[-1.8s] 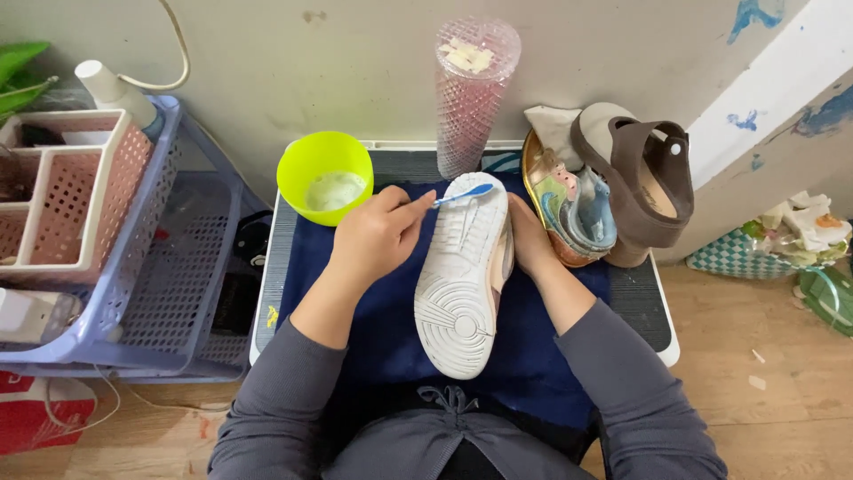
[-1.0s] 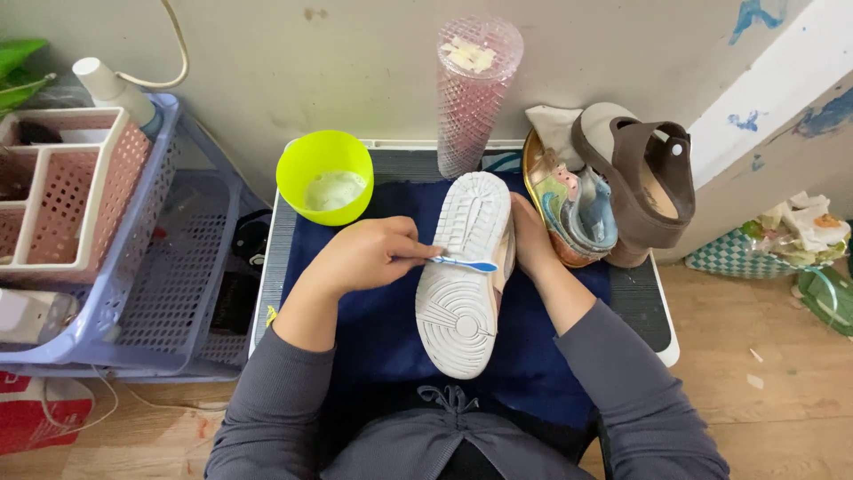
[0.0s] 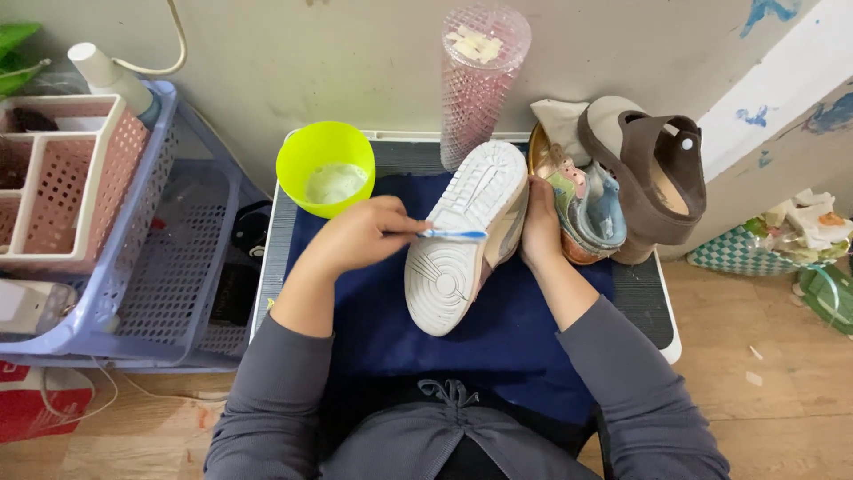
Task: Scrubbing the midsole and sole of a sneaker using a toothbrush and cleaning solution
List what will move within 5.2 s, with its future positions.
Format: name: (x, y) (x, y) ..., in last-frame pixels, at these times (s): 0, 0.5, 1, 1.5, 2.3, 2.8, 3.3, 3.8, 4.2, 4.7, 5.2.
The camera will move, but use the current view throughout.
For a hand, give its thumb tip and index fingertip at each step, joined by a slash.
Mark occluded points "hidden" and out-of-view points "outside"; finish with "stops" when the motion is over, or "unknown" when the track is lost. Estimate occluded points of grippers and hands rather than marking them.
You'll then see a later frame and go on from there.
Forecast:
blue and white toothbrush: (446, 235) (445, 217) (439, 209) (442, 250) (419, 232) (428, 229) (437, 231) (424, 216) (420, 212) (426, 226) (412, 230)
left hand: (415, 240)/(427, 229) (415, 230)/(426, 217) (406, 223)/(416, 211) (408, 271)/(424, 251) (384, 268)/(410, 252) (394, 264)/(416, 240) (397, 261)/(420, 238) (389, 259)/(414, 230) (387, 255)/(409, 225) (389, 259)/(409, 231) (383, 267)/(406, 245)

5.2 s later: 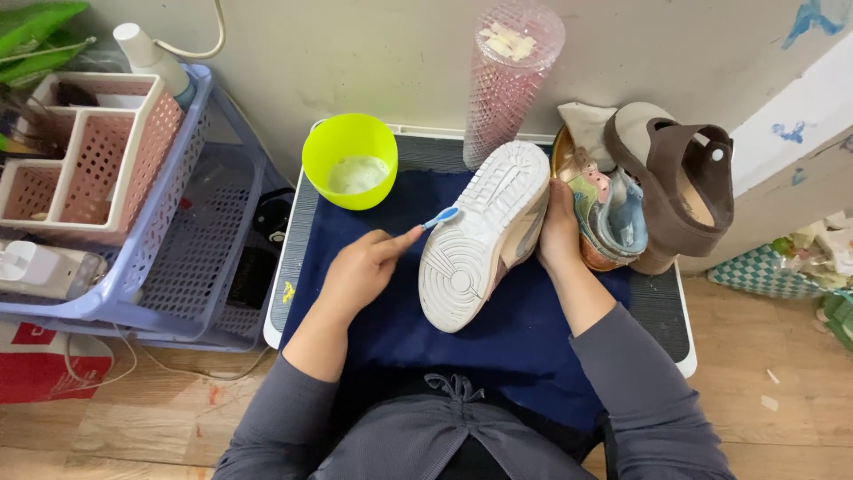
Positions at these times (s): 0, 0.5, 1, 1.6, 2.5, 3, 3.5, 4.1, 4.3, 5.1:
pink and cream high-top sneaker: (484, 236) (485, 236) (486, 234) (486, 237) (470, 218) (495, 244) stops
blue and white toothbrush: (431, 223) (446, 253) (455, 255) (460, 265) (418, 203) (336, 162) (343, 134) (401, 196) (419, 212) (460, 257)
left hand: (400, 258)/(424, 237) (409, 268)/(430, 251) (414, 275)/(442, 263) (417, 278)/(445, 269) (400, 244)/(409, 212) (311, 178)/(314, 172) (314, 158)/(324, 149) (356, 232)/(381, 202) (380, 246)/(406, 220) (408, 281)/(438, 257)
right hand: (559, 184)/(542, 180) (560, 186)/(544, 182) (561, 185)/(543, 182) (559, 185)/(542, 183) (479, 231)/(475, 236) (515, 228)/(508, 210) (515, 227)/(507, 195) (514, 224)/(503, 209) (511, 223)/(502, 208) (506, 220)/(500, 205)

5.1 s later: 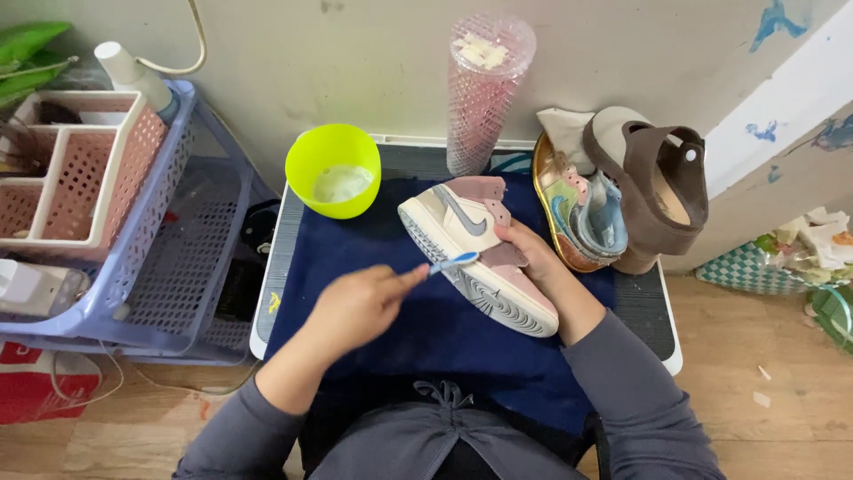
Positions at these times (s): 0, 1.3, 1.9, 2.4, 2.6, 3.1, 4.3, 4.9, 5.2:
pink and cream high-top sneaker: (477, 252) (479, 252) (496, 244) (496, 247) (489, 248) stops
blue and white toothbrush: (445, 264) (408, 246) (407, 212) (396, 203) (394, 203) (396, 209) (402, 211) (408, 223) (420, 239)
left hand: (394, 289)/(423, 264) (379, 275)/(398, 253) (381, 251)/(399, 226) (376, 242)/(387, 217) (372, 243)/(384, 218) (372, 245)/(383, 222) (377, 254)/(395, 229) (376, 256)/(396, 236) (383, 263)/(404, 244)
right hand: (491, 226)/(486, 211) (495, 228)/(489, 215) (513, 245)/(507, 225) (514, 249)/(511, 238) (507, 253)/(504, 243) (502, 256)/(500, 249) (497, 257)/(499, 255) (499, 252)/(500, 244) (499, 250)/(501, 241)

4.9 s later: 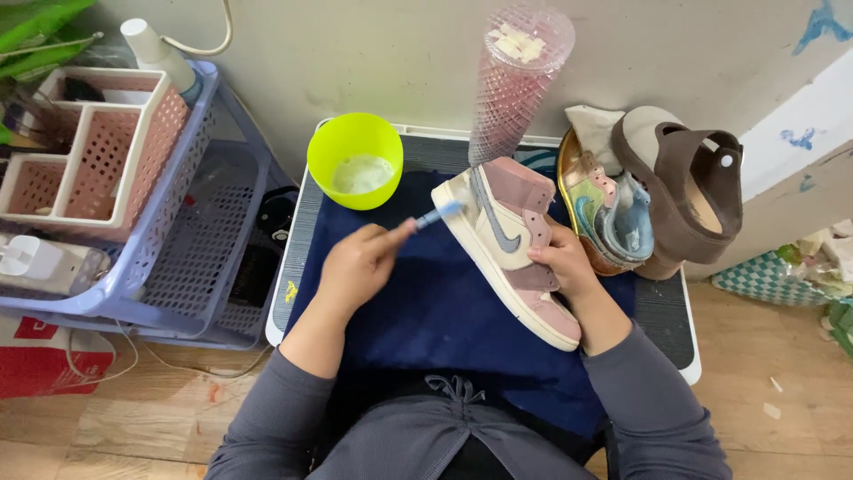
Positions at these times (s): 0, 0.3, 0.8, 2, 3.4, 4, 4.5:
blue and white toothbrush: (429, 217) (440, 234) (449, 237) (415, 212) (430, 227) (430, 225) (455, 250)
left hand: (395, 250)/(416, 230) (401, 257)/(424, 239) (409, 266)/(433, 249) (388, 244)/(399, 224) (396, 251)/(414, 232) (393, 253)/(414, 236) (409, 263)/(432, 247)
right hand: (521, 251)/(523, 243) (521, 249)/(523, 240) (539, 234)/(534, 224) (531, 263)/(526, 256) (513, 273)/(514, 273) (521, 259)/(522, 257) (528, 247)/(525, 241)

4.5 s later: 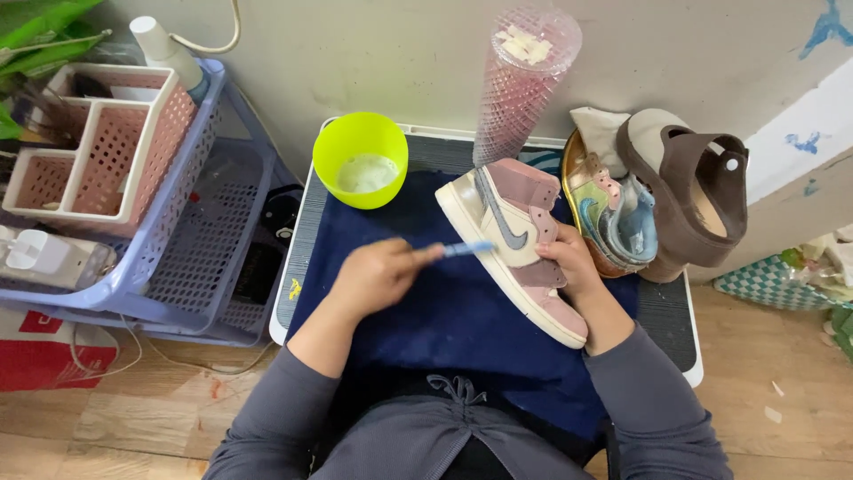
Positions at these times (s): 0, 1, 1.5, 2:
blue and white toothbrush: (458, 249) (446, 223) (431, 212) (452, 230)
left hand: (413, 262)/(436, 246) (410, 252)/(433, 233) (403, 243)/(416, 222) (420, 251)/(438, 231)
right hand: (531, 247)/(528, 241) (538, 223)/(523, 213) (540, 221)/(520, 212) (551, 215)/(517, 206)

